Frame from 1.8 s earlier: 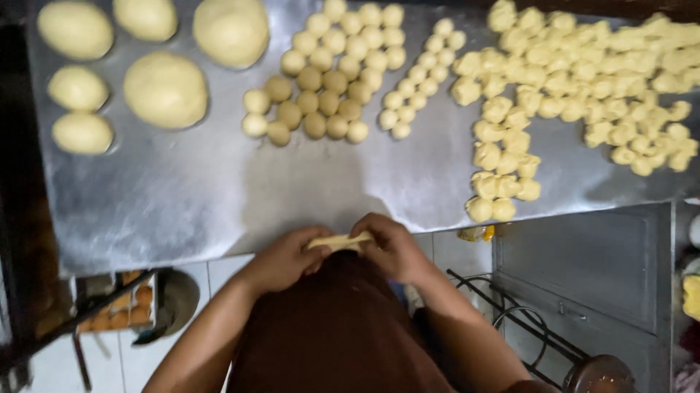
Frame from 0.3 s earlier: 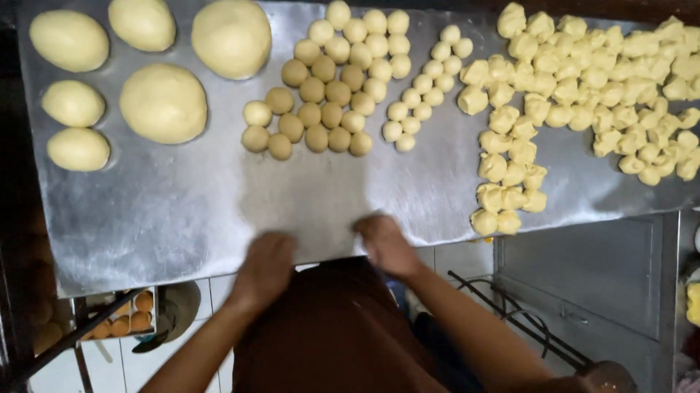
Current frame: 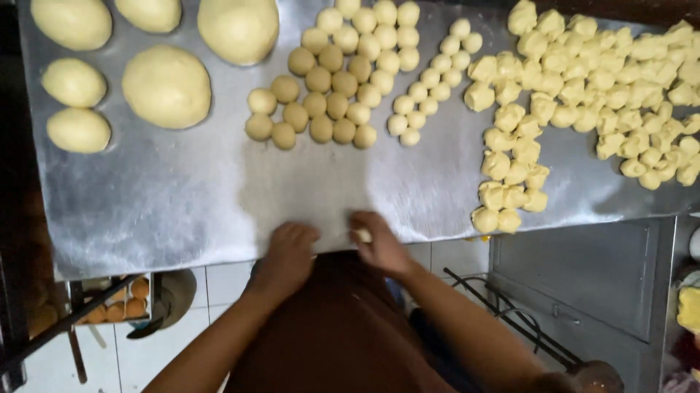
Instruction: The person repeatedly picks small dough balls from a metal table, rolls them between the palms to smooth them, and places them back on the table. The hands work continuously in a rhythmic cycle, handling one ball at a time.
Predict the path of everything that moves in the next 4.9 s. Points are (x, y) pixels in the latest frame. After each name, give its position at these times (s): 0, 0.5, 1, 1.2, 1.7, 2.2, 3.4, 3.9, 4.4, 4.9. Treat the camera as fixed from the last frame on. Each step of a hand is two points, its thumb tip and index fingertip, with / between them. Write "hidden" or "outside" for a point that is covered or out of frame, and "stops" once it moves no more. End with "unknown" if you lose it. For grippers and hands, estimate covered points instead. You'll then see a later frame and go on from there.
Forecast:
small dough piece: (362, 235) (362, 230) (363, 225) (364, 231) (425, 169) (427, 149) stops
small dough piece: (479, 96) (479, 96) (479, 96) (479, 96) (479, 96) (481, 100) (325, 251) hidden hidden hidden
left hand: (311, 249)/(317, 239) (302, 197)/(301, 193) (315, 230)/(311, 212) (347, 242)/(351, 212) (291, 269)/(278, 247) (284, 277)/(278, 260) (325, 244)/(334, 241) (314, 265)/(315, 251) (290, 209)/(283, 204) (321, 244)/(323, 235)
right hand: (354, 237)/(353, 216) (345, 198)/(341, 182) (357, 240)/(377, 205) (369, 250)/(383, 211) (429, 177)/(440, 159) (472, 112)/(494, 93) (329, 255)/(322, 245) (340, 254)/(337, 246) (362, 199)/(361, 188) (344, 237)/(340, 223)

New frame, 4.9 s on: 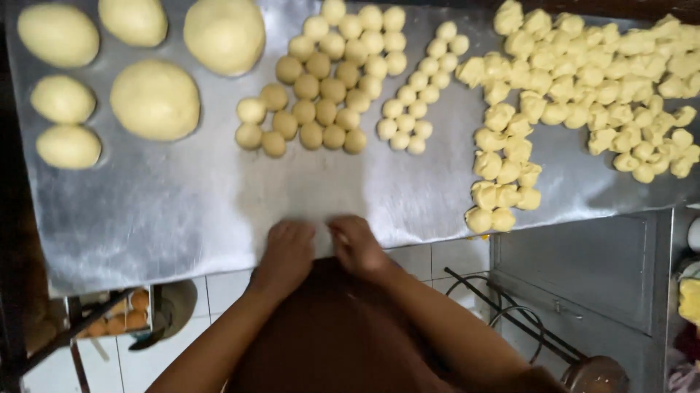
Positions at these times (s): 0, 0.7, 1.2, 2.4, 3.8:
small dough piece: (471, 72) (471, 72) (471, 72) (355, 212) (353, 229)
left hand: (311, 245)/(314, 235) (305, 240)/(300, 213) (284, 255)/(277, 223) (333, 248)/(316, 208) (284, 239)/(295, 234)
right hand: (334, 237)/(329, 223) (352, 245)/(372, 212) (345, 226)/(334, 216) (360, 222)/(354, 196) (355, 228)/(349, 225)

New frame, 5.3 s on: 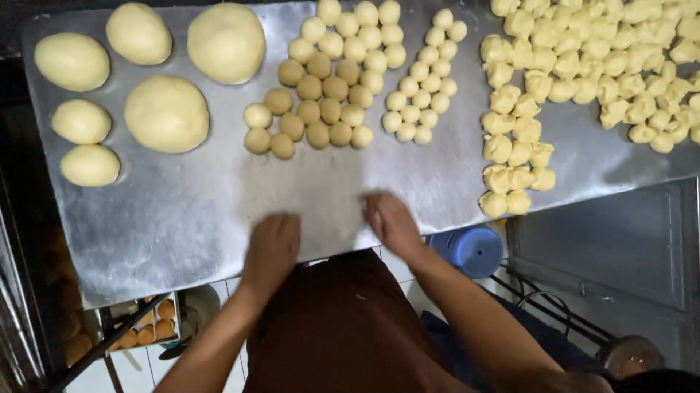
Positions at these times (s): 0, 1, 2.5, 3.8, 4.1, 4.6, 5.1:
small dough piece: (493, 204) (493, 204) (451, 252) hidden hidden hidden hidden
left hand: (295, 228)/(295, 228) (330, 240)/(319, 201) (374, 257)/(375, 237) (301, 228)/(299, 209) (298, 244)/(299, 232) (350, 224)/(350, 211) (314, 220)/(311, 220)
right hand: (367, 214)/(365, 207) (361, 223)/(347, 203) (444, 265)/(455, 238) (367, 211)/(370, 202) (380, 209)/(379, 200) (342, 219)/(342, 212) (372, 215)/(374, 224)

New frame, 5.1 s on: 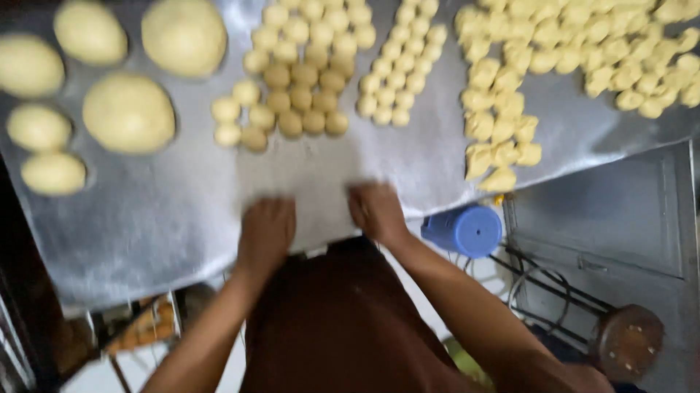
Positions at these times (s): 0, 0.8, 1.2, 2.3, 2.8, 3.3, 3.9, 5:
small dough piece: hidden (362, 188) (424, 107) stops
small dough piece: (478, 159) (478, 159) (478, 159) (337, 246) (329, 234) hidden hidden (344, 208)
left hand: (292, 212)/(290, 213) (282, 254)/(266, 223) (294, 268)/(292, 244) (318, 264)/(329, 249) (308, 237)/(315, 235) (302, 254)/(302, 247) (321, 214)/(323, 207) (330, 232)/(324, 190)
right hand: (352, 203)/(355, 212) (370, 194)/(367, 182) (427, 120)/(442, 112) (355, 253)/(335, 246) (336, 238)/(327, 234) (346, 234)/(335, 226) (324, 212)/(317, 198) (353, 220)/(350, 195)

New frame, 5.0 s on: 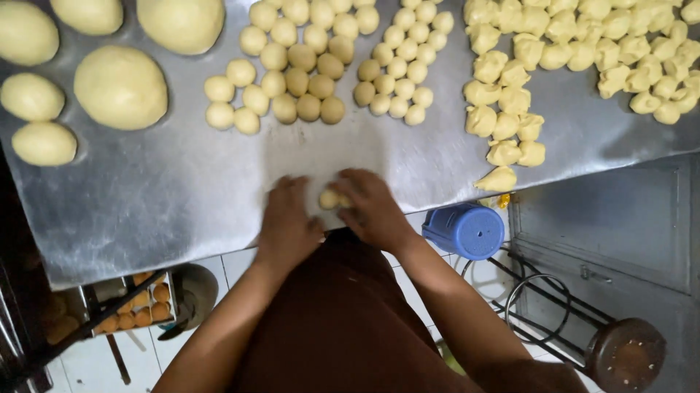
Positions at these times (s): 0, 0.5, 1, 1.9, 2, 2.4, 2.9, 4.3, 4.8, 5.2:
small dough piece: (334, 199) (455, 62) hidden hidden hidden hidden hidden hidden hidden hidden
small dough piece: (498, 180) (498, 180) (497, 175) (329, 235) (318, 230) (315, 224) hidden (353, 201) (337, 194) (439, 101)
left hand: (314, 220)/(308, 177) (163, 298)/(156, 276) unknown
right hand: (337, 210)/(334, 184) (453, 62)/(469, 67) (487, 180)/(529, 165) (331, 249)/(324, 234) (305, 258)/(312, 243) (319, 224)/(314, 220) (322, 208)/(311, 190) (337, 217)/(344, 186) (348, 206)/(335, 194) (447, 107)/(458, 112)

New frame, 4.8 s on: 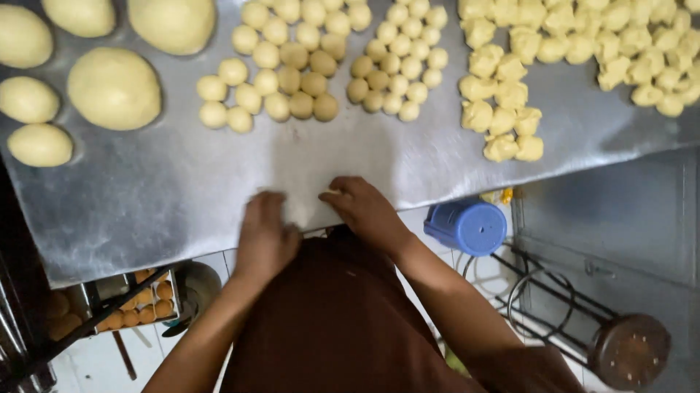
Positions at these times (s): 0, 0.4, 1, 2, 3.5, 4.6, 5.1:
small dough piece: (329, 194) (431, 99) (426, 123) stops
small dough piece: (477, 116) (477, 116) (419, 163) (310, 223) hidden (427, 144) (445, 127)
left hand: (293, 231)/(285, 199) (281, 249)/(274, 230) (301, 243)/(294, 219) (282, 228)/(291, 226) (286, 215)/(289, 203) (261, 240)/(242, 214) (265, 249)/(255, 229)
right hand: (338, 206)/(325, 194) (437, 105)/(448, 110) (416, 182)/(426, 150) (315, 224)/(311, 217) (305, 211)/(302, 196) (421, 151)/(438, 140) (505, 166)/(524, 133)

